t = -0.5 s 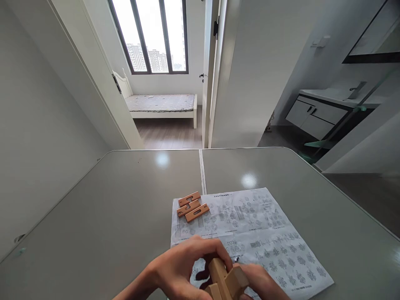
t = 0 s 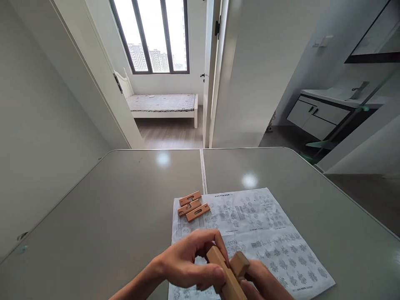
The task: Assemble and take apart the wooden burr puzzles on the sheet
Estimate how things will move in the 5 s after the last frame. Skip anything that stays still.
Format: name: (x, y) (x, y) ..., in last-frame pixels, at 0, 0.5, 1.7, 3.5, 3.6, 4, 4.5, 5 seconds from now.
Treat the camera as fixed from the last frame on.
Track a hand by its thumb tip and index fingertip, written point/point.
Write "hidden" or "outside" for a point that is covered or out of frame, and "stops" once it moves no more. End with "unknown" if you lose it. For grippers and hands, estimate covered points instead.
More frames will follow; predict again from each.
light notched wooden block: (223, 272) (206, 231) (191, 223) stops
light notched wooden block: hidden (234, 248) (222, 234) (219, 258) (215, 254) (207, 247) (194, 230) (192, 230)
light U-shaped wooden block: hidden (224, 262) (214, 242) hidden (255, 240) (222, 232) (209, 246) (199, 237)
left hand: (225, 276)/(219, 266) (198, 216)/(202, 229) (218, 248)/(220, 269) (226, 277)/(211, 261) (226, 276)/(207, 260) (206, 260)/(209, 235) (186, 236)/(203, 218) (178, 189)/(180, 188)

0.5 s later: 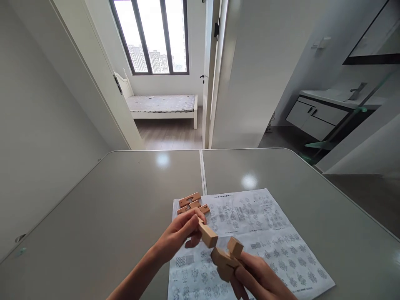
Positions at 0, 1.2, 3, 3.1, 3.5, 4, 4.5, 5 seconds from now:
light notched wooden block: (206, 232) (191, 224) stops
light notched wooden block: (234, 248) (222, 235) (219, 259) (215, 255) (207, 248) (194, 230) stops
light U-shaped wooden block: (224, 262) (214, 243) hidden (256, 241) (222, 233) (209, 247) (199, 238) (198, 237)
left hand: (198, 217)/(202, 229) (219, 249)/(221, 270) (226, 278)/(211, 262) (226, 277)/(207, 260) (206, 261)/(209, 236) (186, 236)/(203, 218) (178, 189)/(180, 188) (176, 183)/(176, 184)
right hand: (235, 263)/(234, 283) (222, 251)/(226, 271) unknown

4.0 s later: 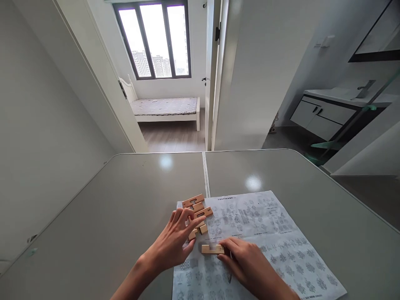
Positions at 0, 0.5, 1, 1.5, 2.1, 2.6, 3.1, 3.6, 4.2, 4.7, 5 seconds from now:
light U-shaped wooden block: (213, 249) (203, 240) stops
left hand: (190, 238)/(207, 220) (181, 191)/(183, 190) (180, 185)/(180, 185) (177, 188)/(169, 195) stops
right hand: (222, 253)/(217, 253) (211, 243)/(208, 235) (223, 194)/(223, 204) (229, 189)/(227, 197) (230, 188)/(238, 198) (228, 193)/(242, 200) (227, 191)/(241, 199) (225, 191)/(239, 199) stops

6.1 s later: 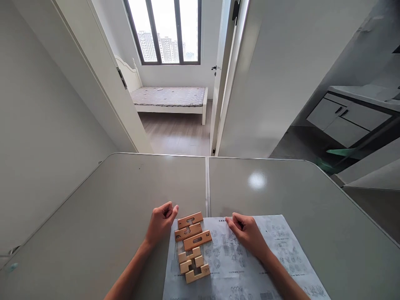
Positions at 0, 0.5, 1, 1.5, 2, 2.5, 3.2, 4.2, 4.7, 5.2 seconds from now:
left hand: (177, 207)/(165, 217) (178, 207)/(166, 217) (179, 207)/(167, 217) (180, 208)/(167, 218) (182, 212)/(172, 221) (182, 212)/(173, 222) (184, 213)/(175, 223) (184, 214)/(175, 224) (192, 219)/(185, 217) (191, 218)/(184, 220)
right hand: (228, 218)/(243, 228) (228, 218)/(243, 229) (229, 218)/(244, 229) (229, 220)/(244, 229) (229, 220)/(244, 230) (229, 220)/(243, 230) (228, 221)/(242, 231) (217, 253)/(210, 235) (215, 242)/(208, 236) (214, 241)/(209, 236)

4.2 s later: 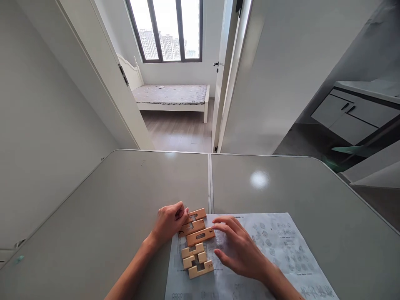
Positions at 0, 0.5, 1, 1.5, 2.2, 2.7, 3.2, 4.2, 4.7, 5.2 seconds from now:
brown slat with closed slot: (201, 237) (201, 237) (201, 236) (201, 236) (203, 235) (203, 234) (204, 235) (203, 234) (205, 239) (210, 226)
brown C-notched slat: (192, 227) (192, 227) (192, 227) (192, 227) (192, 227) (192, 227) (191, 227) (193, 221) (191, 216) (188, 199)
brown slat with T-shaped slot: (195, 215) (195, 215) (195, 216) (192, 212) (192, 210) (193, 212) (196, 210) (196, 206) stops
left hand: (187, 209)/(177, 219) (194, 215)/(187, 213) (193, 213)/(187, 216) (192, 209)/(187, 213) (186, 205)/(186, 205) (194, 220)/(188, 210) (188, 231)/(189, 222) (193, 225)/(189, 219) (190, 215)/(187, 218) (181, 201)/(183, 206)
right hand: (219, 249)/(213, 231) (218, 238)/(211, 232) (217, 236)/(212, 232) (217, 237)/(212, 231) (219, 233)/(212, 230) (217, 236)/(211, 229) (219, 234)/(213, 229) (219, 236)/(213, 230) (217, 236)/(212, 236) (222, 228)/(220, 229)

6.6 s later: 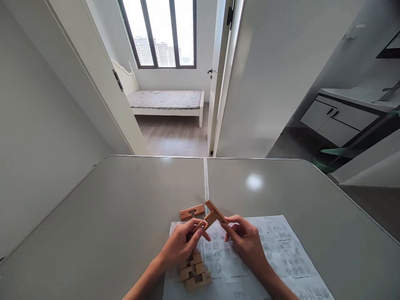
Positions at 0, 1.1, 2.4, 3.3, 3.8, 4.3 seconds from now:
left hand: (205, 229)/(207, 230) (206, 233)/(208, 236) (206, 234)/(208, 241) (201, 226)/(205, 230) stops
right hand: (223, 225)/(223, 223) (223, 225)/(222, 224) (222, 229)/(223, 225) (223, 232)/(216, 213) (222, 235)/(215, 215) (221, 237)/(214, 215)

